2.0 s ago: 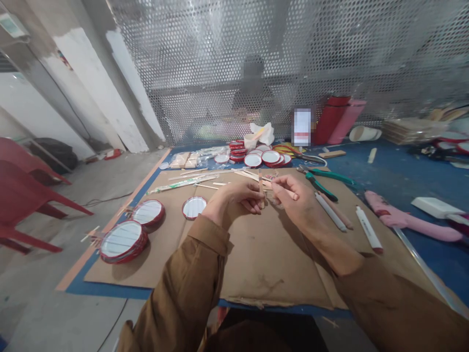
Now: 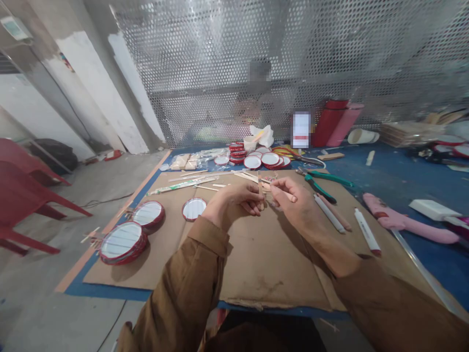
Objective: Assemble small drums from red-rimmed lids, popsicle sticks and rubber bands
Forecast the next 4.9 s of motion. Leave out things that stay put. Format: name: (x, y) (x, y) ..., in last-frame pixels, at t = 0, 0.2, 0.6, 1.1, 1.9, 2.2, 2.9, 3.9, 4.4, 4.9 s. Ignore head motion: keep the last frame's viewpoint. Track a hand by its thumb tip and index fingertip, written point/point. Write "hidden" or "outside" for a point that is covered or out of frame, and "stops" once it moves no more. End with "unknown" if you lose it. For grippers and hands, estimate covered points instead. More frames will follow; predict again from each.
right hand: (272, 186)/(270, 190) (272, 186)/(271, 190) (272, 186)/(270, 190) (273, 186)/(272, 188) (272, 187)/(272, 190) (271, 187)/(270, 191) (271, 188)/(270, 193) (271, 187)/(270, 191) (271, 186)/(270, 190) (280, 180)/(279, 183)

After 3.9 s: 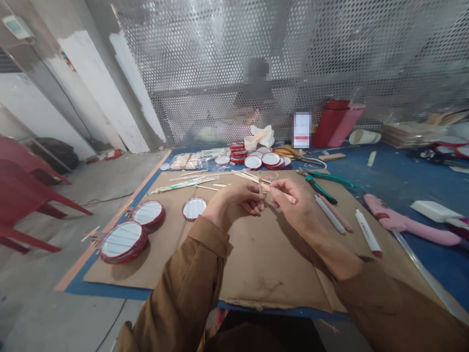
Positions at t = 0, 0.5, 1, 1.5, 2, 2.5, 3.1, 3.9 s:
small peach-pink craft knife: (284, 195) (283, 195) (290, 189) (290, 187) (288, 188) (289, 189) (290, 189) (305, 196)
left hand: (270, 201)/(265, 204) (268, 201)/(265, 205) (271, 196)/(265, 204) (268, 196)/(263, 199) (265, 195)/(261, 197) (267, 191)/(262, 195) (266, 202)/(260, 203) unknown
right hand: (271, 188)/(270, 192) (271, 186)/(270, 190) (281, 180)/(279, 183) stops

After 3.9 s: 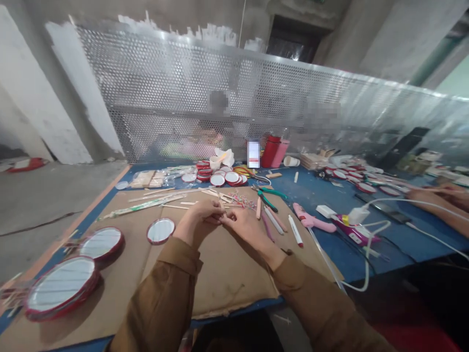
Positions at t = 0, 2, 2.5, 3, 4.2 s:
wooden popsicle stick: (223, 210) (228, 233) (228, 233) (225, 229) (224, 228)
right hand: (224, 217)/(228, 223) (280, 209)/(278, 213) unknown

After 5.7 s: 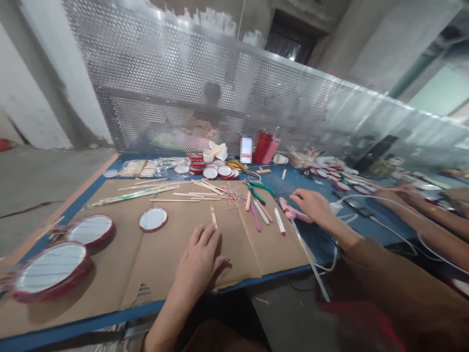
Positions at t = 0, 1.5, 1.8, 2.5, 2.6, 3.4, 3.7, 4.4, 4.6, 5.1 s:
pink hot glue gun: (292, 211) (241, 220) (240, 221) (238, 223) (238, 223) (239, 222) (239, 223) (240, 224) stops
left hand: (223, 256)/(221, 233) (226, 253)/(221, 246) (228, 255)/(223, 244) (229, 257)/(222, 243) (228, 257)/(222, 243) (229, 257)/(222, 244) stops
right hand: (292, 196)/(292, 201) (235, 225)/(232, 225) unknown

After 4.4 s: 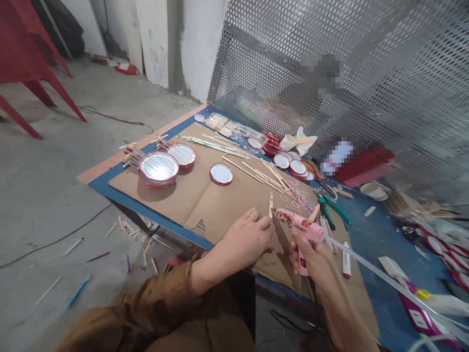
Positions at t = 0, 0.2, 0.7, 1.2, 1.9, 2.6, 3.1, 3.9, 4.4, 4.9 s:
pink hot glue gun: (303, 230) (304, 231) (304, 234) (304, 237) (305, 240) (306, 247) (307, 250) (306, 241) (306, 243) (307, 249)
right hand: (289, 227)/(294, 242) (289, 228)/(294, 244) (290, 232)/(294, 247) (289, 235)/(294, 247) (290, 239)/(296, 258) (292, 246)/(296, 269) (292, 250)/(297, 274) (291, 240)/(298, 256) (291, 241)/(298, 263) (292, 249)/(296, 273)

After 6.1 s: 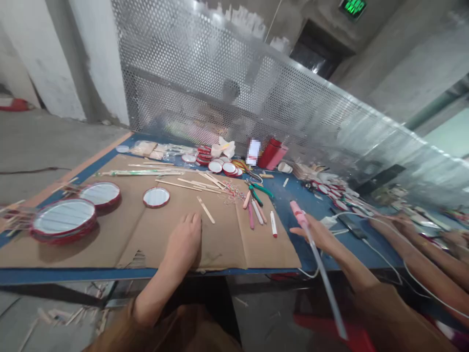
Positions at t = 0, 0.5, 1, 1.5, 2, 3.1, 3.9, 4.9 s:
wooden popsicle stick: (206, 210) (206, 210) (206, 210) (198, 215) (197, 211) stops
pink hot glue gun: (301, 218) (285, 217) (288, 219) stops
red-rimmed white lid: (156, 198) (156, 198) (156, 198) (156, 198) (156, 198) (156, 198) (156, 198) (199, 216)
left hand: (196, 224)/(202, 221) (190, 209)/(194, 212) (187, 213)/(192, 216) (190, 219)/(194, 219) (183, 216)/(189, 216) (187, 220)/(191, 224) (187, 220)/(194, 222) (194, 231)/(192, 206)
right hand: (291, 229)/(300, 223) (286, 213)/(292, 212) (210, 197)/(210, 201) (202, 202)/(205, 201) (211, 185)/(216, 191) (257, 205)/(259, 210) (205, 195)/(206, 198) (196, 227)/(199, 205)

